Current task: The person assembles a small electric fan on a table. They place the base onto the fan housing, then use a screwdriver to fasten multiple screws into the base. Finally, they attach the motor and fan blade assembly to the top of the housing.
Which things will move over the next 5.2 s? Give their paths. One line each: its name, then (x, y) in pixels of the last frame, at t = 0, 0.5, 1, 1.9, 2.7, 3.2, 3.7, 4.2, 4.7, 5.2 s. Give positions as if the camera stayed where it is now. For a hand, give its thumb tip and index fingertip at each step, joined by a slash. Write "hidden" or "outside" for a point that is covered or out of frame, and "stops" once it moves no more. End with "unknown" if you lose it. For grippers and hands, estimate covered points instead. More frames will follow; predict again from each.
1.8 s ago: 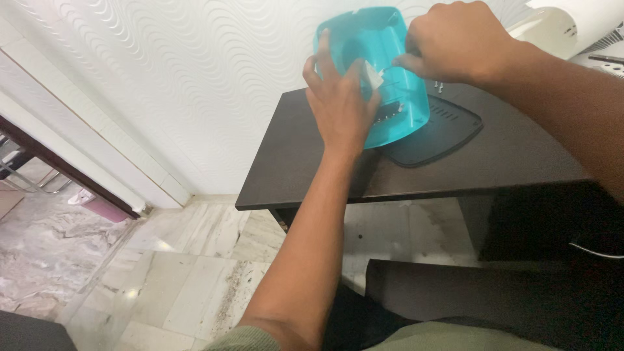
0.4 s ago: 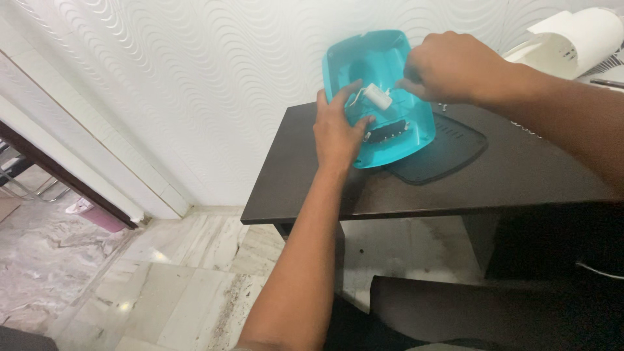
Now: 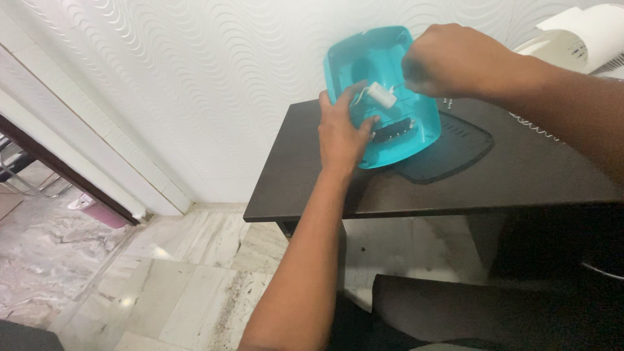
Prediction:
teal plastic fan housing: (382, 97) (383, 97) (382, 96) (384, 99) (385, 98) (380, 97) (381, 99) (383, 100) (374, 97) (339, 76)
yellow screwdriver: hidden hidden hidden (406, 86) (409, 85) (405, 86) (406, 88) (407, 90) (413, 94) (452, 129)
left hand: (376, 121)/(361, 84) (376, 117)/(363, 83) (375, 118)/(361, 85) (372, 118)/(361, 85) (372, 118)/(360, 79) (369, 121)/(357, 74) (369, 124)/(357, 75) (370, 124)/(362, 76) (366, 120)/(338, 72) (326, 92)/(301, 60)
right hand: (413, 84)/(420, 76) (420, 83)/(420, 74) (415, 82)/(428, 79) (415, 83)/(420, 76) (413, 81)/(422, 77) (410, 87)/(417, 83) (410, 96)/(421, 94) (411, 92)/(421, 91) (411, 97)/(409, 104) (449, 143)/(461, 134)

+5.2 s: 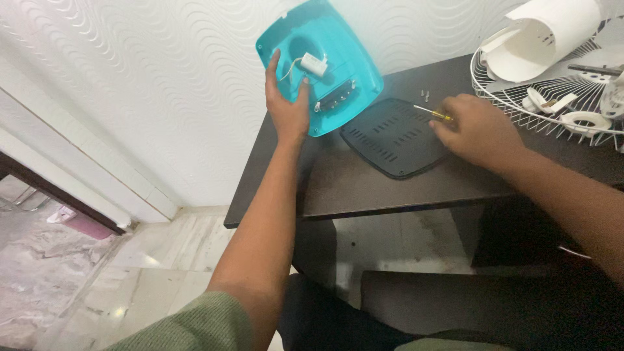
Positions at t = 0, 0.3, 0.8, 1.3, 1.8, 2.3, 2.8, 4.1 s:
teal plastic fan housing: (320, 66) (324, 75) (332, 78) (322, 77) (323, 76) (328, 78) (322, 78) (344, 75)
black vented base plate: (400, 137) (400, 137) (400, 137) (400, 137) (410, 141) (394, 154) (408, 150) (376, 46)
yellow screwdriver: (437, 114) (454, 105) (460, 106) (460, 104) (465, 96) (441, 112) (447, 105) outside
left hand: (307, 83)/(279, 51) (309, 90)/(283, 63) (315, 88)/(294, 61) (304, 88)/(282, 63) (305, 91)/(286, 67) (312, 93)/(293, 69) (300, 89)/(284, 68) (318, 78)/(323, 81)
right hand: (435, 129)/(447, 119) (446, 128)/(462, 112) (453, 125)/(462, 106) (464, 120)/(464, 100) (462, 110)/(470, 78) (432, 135)/(440, 109) (449, 124)/(452, 107) (431, 13)/(442, 9)

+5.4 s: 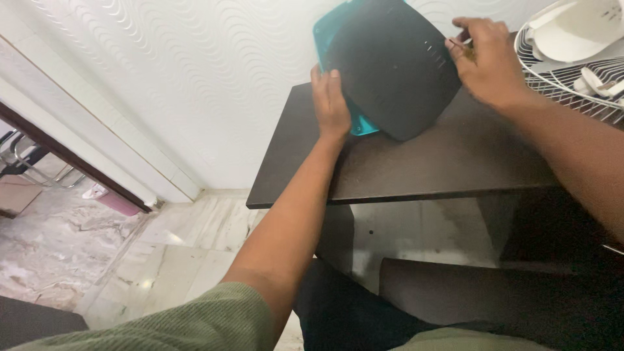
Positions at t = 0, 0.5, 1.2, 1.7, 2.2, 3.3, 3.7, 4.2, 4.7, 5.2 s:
teal plastic fan housing: (363, 63) (367, 74) (383, 73) stops
yellow screwdriver: (466, 50) (490, 41) (487, 48) (484, 50) (487, 52) (500, 48) stops
left hand: (333, 70)/(345, 70) (352, 72)/(328, 42) (355, 69)/(323, 38) (359, 68)/(327, 37) (360, 70)/(328, 41) (375, 78)/(341, 50) (370, 77)/(348, 54) (370, 76)/(352, 54) (371, 76)/(350, 55) (366, 73)/(355, 55)
right hand: (450, 42)/(456, 29) (465, 35)/(453, 50) (450, 54)/(450, 49) (448, 56)/(448, 55) (446, 59)/(448, 52) (451, 55)/(462, 53) (454, 51)/(473, 57) (455, 49)/(464, 54) (454, 53)/(464, 46) (448, 55)/(456, 46)

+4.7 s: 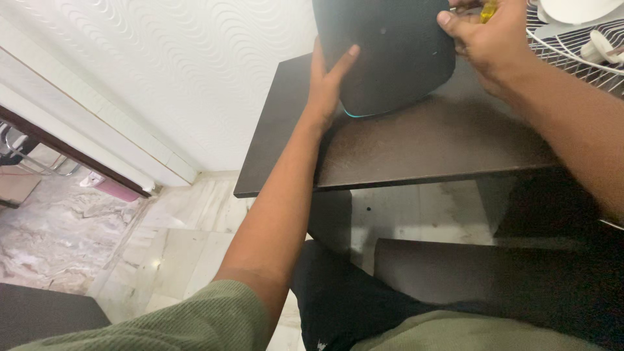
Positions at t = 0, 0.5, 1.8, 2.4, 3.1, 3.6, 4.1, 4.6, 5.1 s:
teal plastic fan housing: (376, 47) (374, 49) (349, 33) (355, 33) hidden hidden hidden hidden hidden
black vented base plate: (385, 41) (383, 44) (371, 45) (379, 46) (358, 45) (364, 38) (372, 29) (370, 31) (361, 36)
yellow screwdriver: (487, 10) (489, 13) (460, 20) (465, 13) (428, 54) (446, 34) (460, 25) (463, 33) (466, 39)
left hand: (355, 51)/(332, 29) (350, 49)/(337, 30) (327, 42)/(312, 27) (329, 44)/(319, 25) (313, 39)/(310, 28) (334, 46)/(326, 41) (358, 58)/(341, 42) (351, 56)/(326, 39) (351, 60)/(315, 47)
right hand: (444, 20)/(454, 11) (437, 23)/(445, 11) (417, 42)/(422, 34) (431, 20)/(440, 26) (409, 76)/(415, 51) (420, 55)/(434, 39) (427, 43)/(443, 29) outside/(464, 11) (457, 53)/(465, 40)

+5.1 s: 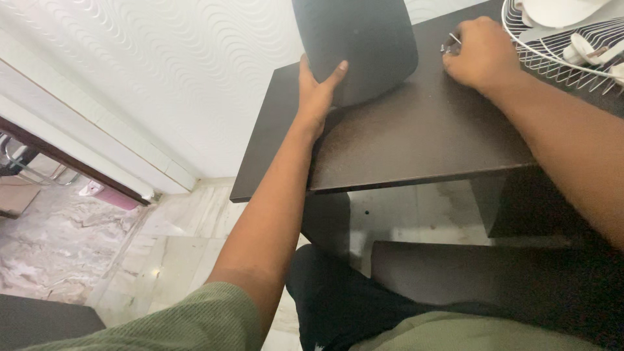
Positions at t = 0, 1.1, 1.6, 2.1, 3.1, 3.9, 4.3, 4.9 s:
teal plastic fan housing: hidden (350, 42) (350, 34) (354, 33) (343, 36) (343, 33) (333, 33) (328, 34)
black vented base plate: (356, 41) (371, 37) (375, 28) (380, 27) (385, 28) (384, 26) (372, 28) (370, 30)
yellow screwdriver: (460, 43) (453, 37) (448, 36) (438, 44) (411, 65) (412, 62) (417, 52) (416, 54)
small metal screw: (446, 52) (432, 47) (421, 52) (409, 57) (384, 83) (381, 78) (375, 77) (374, 75)
left hand: (346, 64)/(311, 51) (358, 78)/(330, 44) (366, 72)/(336, 44) (371, 67)/(350, 45) (381, 61)/(352, 37) (382, 62)/(353, 38) (372, 58)/(341, 41) (370, 56)/(340, 41)
right hand: (451, 57)/(459, 44) (438, 50)/(442, 43) (416, 49)/(422, 45) (411, 62)/(410, 57) (392, 85)/(391, 80) (388, 79)/(395, 71) (417, 47)/(404, 46) (403, 63)/(404, 49)

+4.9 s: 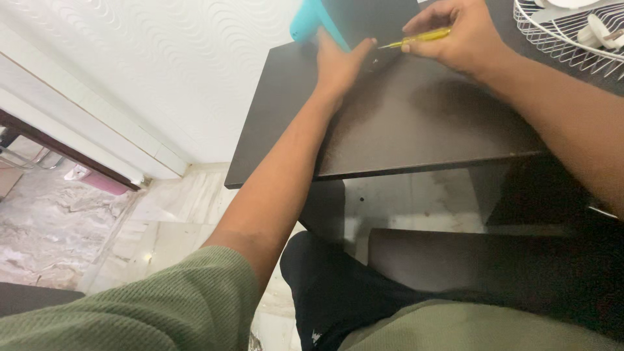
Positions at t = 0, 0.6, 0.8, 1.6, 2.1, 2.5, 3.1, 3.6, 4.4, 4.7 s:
black vented base plate: (372, 13) (371, 14) (371, 13) (371, 14) (369, 17) (368, 18) (365, 16) (364, 15) (359, 10) (353, 7)
yellow screwdriver: (419, 38) (419, 36) (418, 36) (414, 46) (414, 47) (414, 45) (411, 48) (413, 50) (413, 47) (409, 56)
small metal screw: (375, 60) (374, 62) (374, 62) (374, 61) (370, 63) (369, 61) (367, 62) (367, 63) (365, 65) (367, 74)
left hand: (372, 40)/(341, 24) (371, 41)/(340, 26) (371, 41)/(342, 25) (371, 41)/(339, 22) (367, 41)/(338, 28) (367, 41)/(336, 27) (366, 40)/(335, 24) (365, 41)/(335, 26) (363, 43)/(331, 28) (363, 52)/(331, 37)
right hand: (406, 47)/(407, 33) (411, 31)/(418, 35) (409, 31)/(416, 33) (406, 40)/(420, 43) (411, 56)/(413, 45) (404, 59)/(412, 45) (408, 56)/(412, 42) (405, 57)/(411, 44) (401, 61)/(404, 52) (402, 56)/(411, 50)

